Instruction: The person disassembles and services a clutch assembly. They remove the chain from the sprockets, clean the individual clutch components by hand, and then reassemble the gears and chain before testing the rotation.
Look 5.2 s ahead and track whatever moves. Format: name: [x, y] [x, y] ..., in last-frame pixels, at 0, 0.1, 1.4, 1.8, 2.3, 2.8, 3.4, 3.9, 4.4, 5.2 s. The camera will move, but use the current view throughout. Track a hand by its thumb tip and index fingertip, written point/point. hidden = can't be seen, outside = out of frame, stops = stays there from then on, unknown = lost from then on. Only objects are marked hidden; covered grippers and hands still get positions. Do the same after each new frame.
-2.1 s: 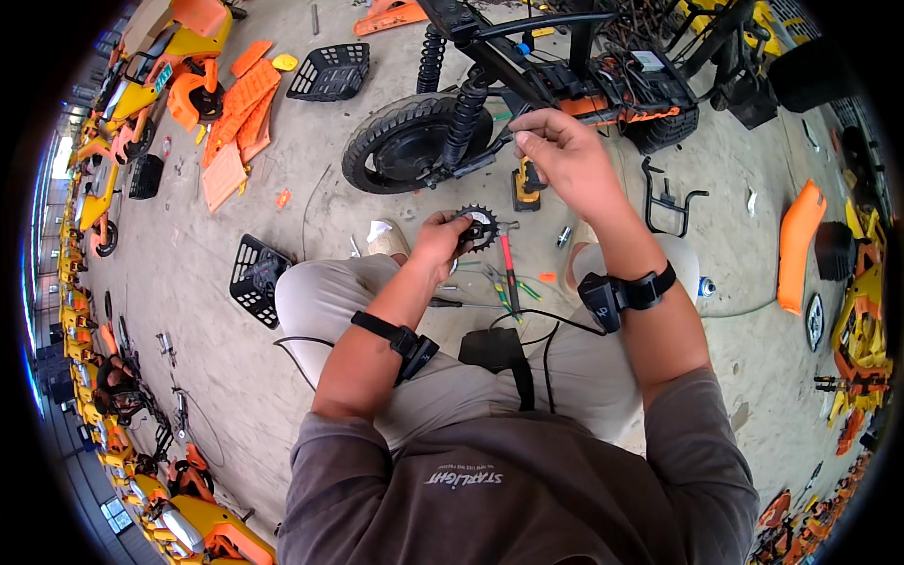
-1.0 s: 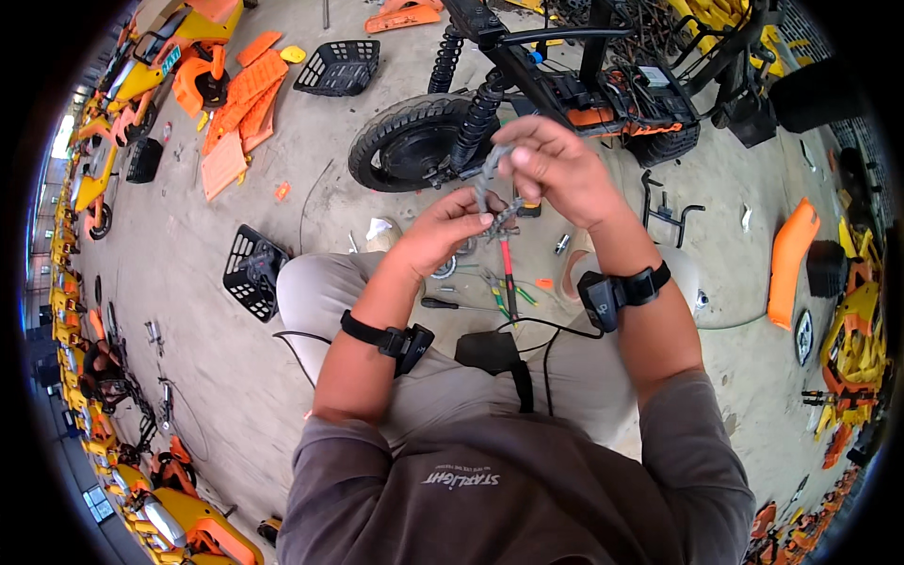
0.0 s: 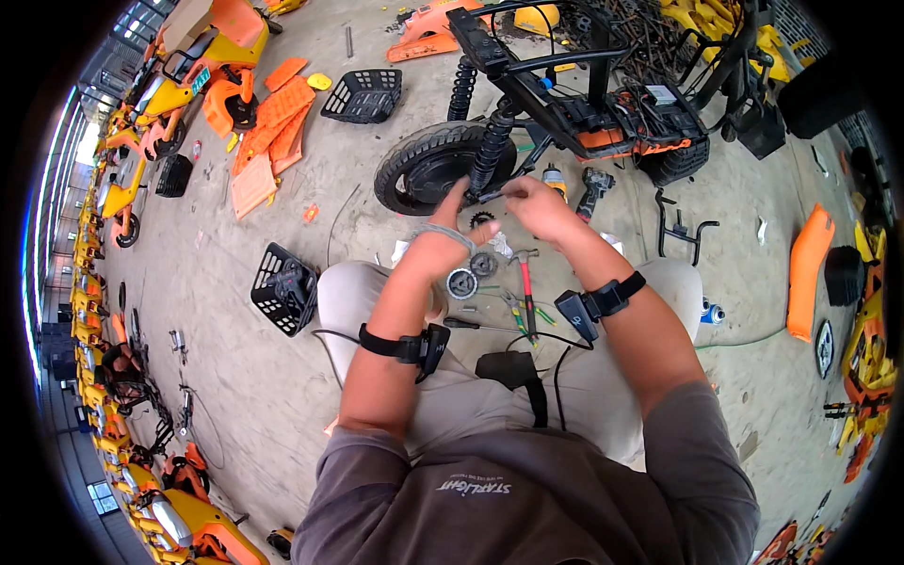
long silver chain loop: [459, 236] [459, 231] [449, 218] [442, 206] [504, 175] [458, 180] [528, 197] [486, 214] [522, 194] [467, 228]
left hand: [497, 230]/[465, 180] [493, 222]/[453, 175] [393, 178]/[440, 174] [403, 172]/[449, 160] [490, 212]/[514, 240] [392, 172]/[439, 194] [476, 192]/[525, 263] [411, 180]/[486, 216] [491, 220]/[512, 240] [472, 231]/[470, 241]
right hand: [502, 200]/[501, 196] [502, 206]/[499, 203] [480, 192]/[466, 199] [472, 214]/[473, 202] [548, 119]/[516, 126] [519, 168]/[462, 201] [560, 172]/[527, 138] [539, 218]/[516, 202] [539, 129]/[512, 134] [488, 218]/[488, 206]

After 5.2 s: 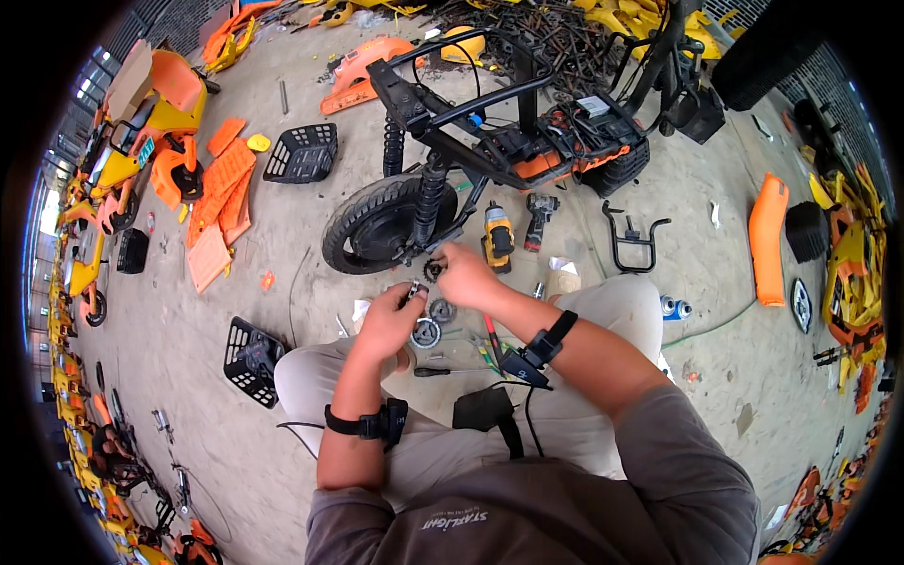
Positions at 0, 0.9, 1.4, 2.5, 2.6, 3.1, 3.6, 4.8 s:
long silver chain loop: [418, 287] [431, 258] [436, 252] [438, 285] [441, 281] [439, 254] [450, 262] [458, 259]
left hand: [423, 291]/[423, 300] [412, 281]/[401, 274] [409, 270]/[407, 269] [415, 276]/[412, 283] [415, 277]/[413, 282] [407, 256]/[421, 263] [428, 265]/[415, 254] [439, 263]/[427, 270]
right hand: [438, 272]/[436, 259] [454, 249]/[466, 237] [456, 248]/[459, 235] [467, 279]/[475, 277] [470, 271]/[474, 267] [467, 230]/[461, 227] [478, 254]/[471, 241] [476, 229]/[478, 242]

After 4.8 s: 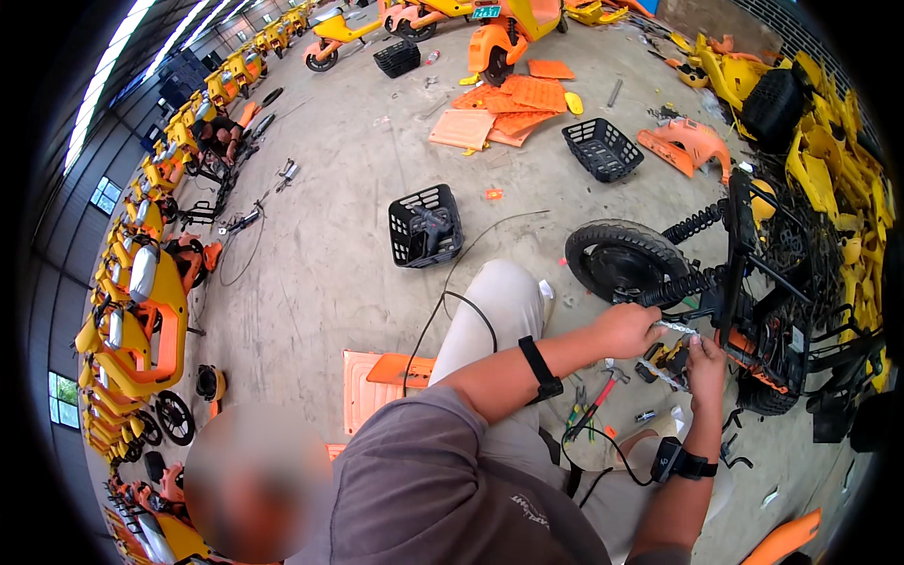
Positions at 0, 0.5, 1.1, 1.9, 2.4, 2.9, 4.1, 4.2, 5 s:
long silver chain loop: [670, 342] [673, 346] [653, 361] [677, 355] [648, 388] hidden [655, 315] [645, 303] [701, 339]
short silver chain: [534, 280] [534, 280] [534, 280] [534, 280] [534, 280] [534, 280] [487, 265] [482, 243] [695, 287]
left hand: [663, 331]/[648, 326] [666, 339]/[650, 329] [662, 352]/[644, 339] [663, 282]/[659, 278] [449, 278]/[457, 280] [477, 353]/[478, 347] [490, 243]/[487, 236] [488, 217]/[485, 211] [690, 274]/[693, 253]
right hand: [695, 337]/[685, 346] [680, 353]/[682, 357] [652, 365]/[657, 371] [709, 355]/[707, 340] [677, 385]/[673, 379] [637, 397]/[633, 391] [664, 313]/[674, 307] [655, 302]/[663, 298] [733, 309]/[725, 306]

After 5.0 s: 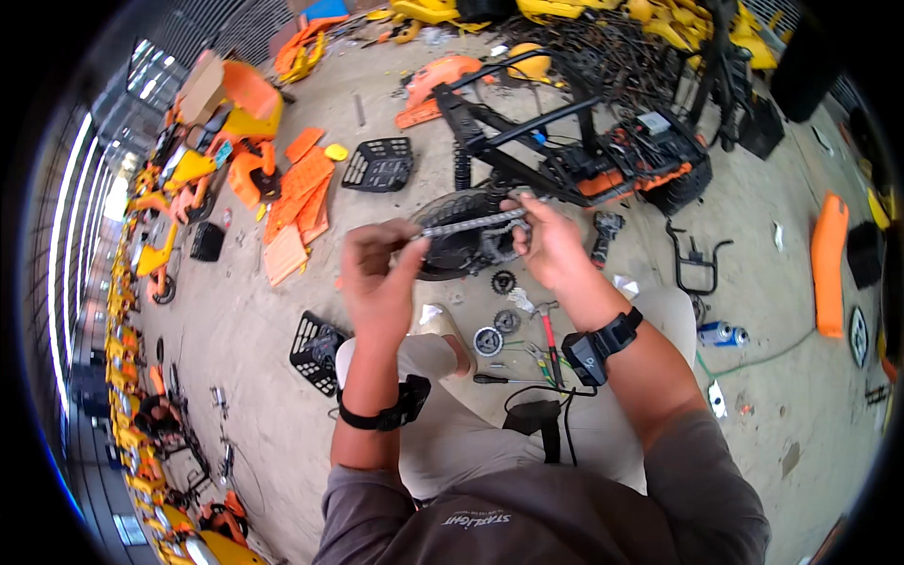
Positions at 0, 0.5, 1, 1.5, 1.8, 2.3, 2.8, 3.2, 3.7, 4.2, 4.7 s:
long silver chain loop: [525, 247] [540, 298] [516, 329] [503, 338] [505, 339] [499, 336] [499, 337] hidden hidden hidden [501, 317]
short silver chain: [472, 223] [458, 265] [452, 289] [470, 275] [473, 280] [476, 276] [475, 281] [450, 278] [461, 284] [472, 291] [481, 296]
left hand: [417, 246]/[393, 237] [357, 270]/[344, 264] [389, 270]/[373, 252] [461, 284]/[454, 268] [472, 286]/[465, 265] [466, 286]/[455, 262] [472, 286]/[453, 262] [438, 281]/[423, 266] [376, 261]/[369, 256] [381, 264]/[373, 254] [467, 286]/[455, 269]
right hand: [524, 195]/[517, 201] [536, 202]/[525, 211] [489, 229]/[485, 222] [471, 279]/[462, 255] [478, 280]/[467, 255] [478, 280]/[471, 260] [480, 284]/[470, 261] [457, 285]/[460, 267] [412, 272]/[405, 269] [416, 275]/[408, 269] [482, 294]/[486, 287]

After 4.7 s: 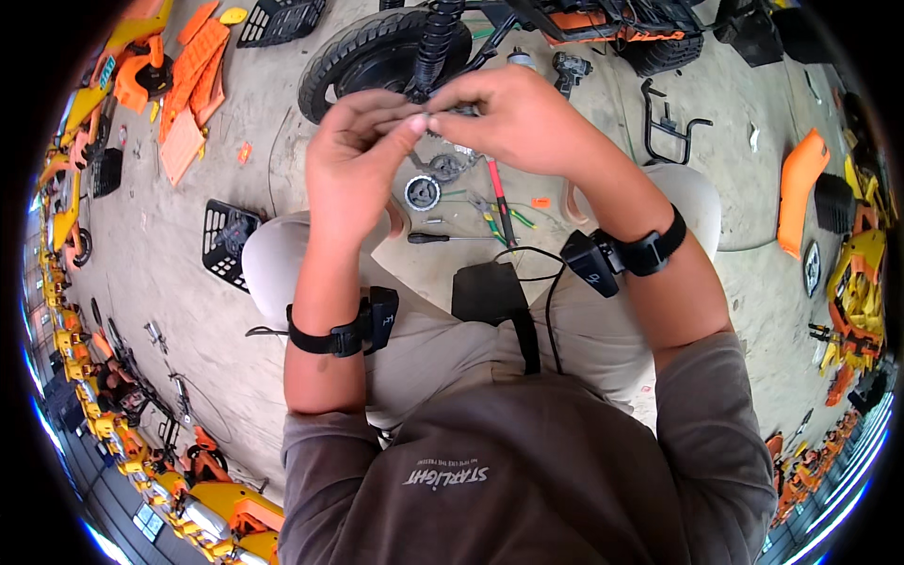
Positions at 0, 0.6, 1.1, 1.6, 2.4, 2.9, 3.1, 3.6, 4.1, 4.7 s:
long silver chain loop: [466, 164] [461, 167] [477, 162] [475, 152] [475, 109] [487, 62] [483, 63] [476, 121] [463, 132] [483, 133]
short silver chain: [427, 134] [450, 127] [443, 129] [433, 124] [430, 78] [407, 75] [412, 76] [419, 55] [449, 61] [447, 78]
left hand: [412, 119]/[392, 95] [436, 131]/[415, 111] [428, 130]/[409, 114] [422, 143]/[402, 116] [415, 77]/[399, 57] [358, 44]/[351, 48] [351, 42]/[348, 49] [352, 60]/[346, 71] [384, 71]/[372, 78] [382, 82]/[374, 90]
right hand: [437, 129]/[440, 119] [454, 134]/[454, 118] [446, 125]/[445, 106] [448, 117]/[440, 101] [442, 53]/[446, 52] outside outside/[464, 6] [460, 14]/[459, 27] [488, 21]/[449, 20] [489, 31]/[436, 30]

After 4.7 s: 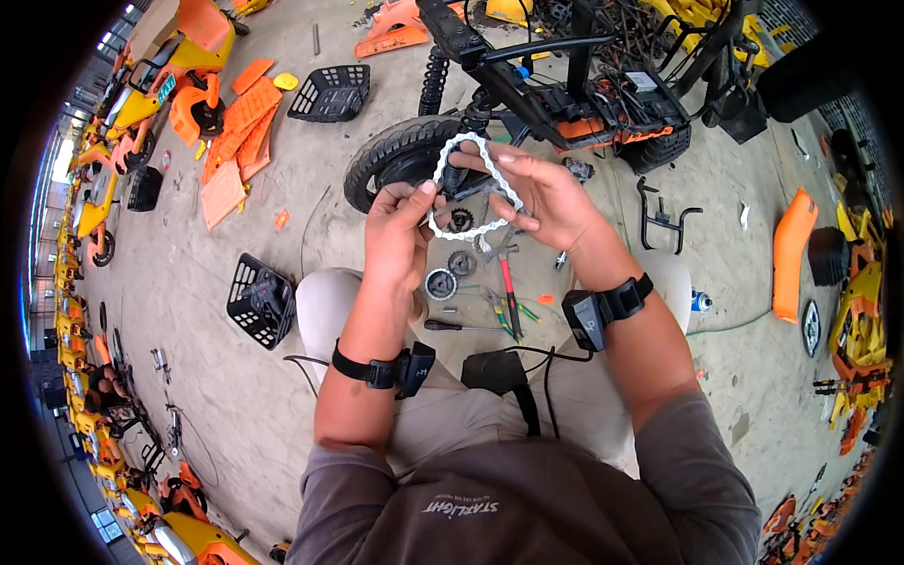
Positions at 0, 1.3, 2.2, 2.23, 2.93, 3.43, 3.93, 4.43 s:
long silver chain loop: [497, 233] [492, 268] [499, 255] [500, 257] [545, 210] [522, 241] [531, 244] [540, 238]
short silver chain: [473, 188] [509, 178] hidden hidden hidden hidden hidden [520, 153]
grey toothed clutch gear: [460, 263] [460, 263] [460, 263] [460, 263] [460, 263] [462, 265] [461, 223] [478, 170]
left hand: [425, 184]/[418, 190] [476, 254]/[470, 249] [452, 208]/[450, 204] [455, 210]/[454, 208] [458, 277]/[443, 264] [460, 276]/[448, 269] [459, 230]/[458, 223] [449, 175]/[452, 161]
right hand: [505, 154]/[468, 149] [492, 177]/[505, 177] [514, 186]/[521, 191] [518, 183]/[525, 189] [527, 242]/[523, 239] [509, 287]/[506, 285] [527, 223]/[533, 225] [517, 157]/[519, 150]

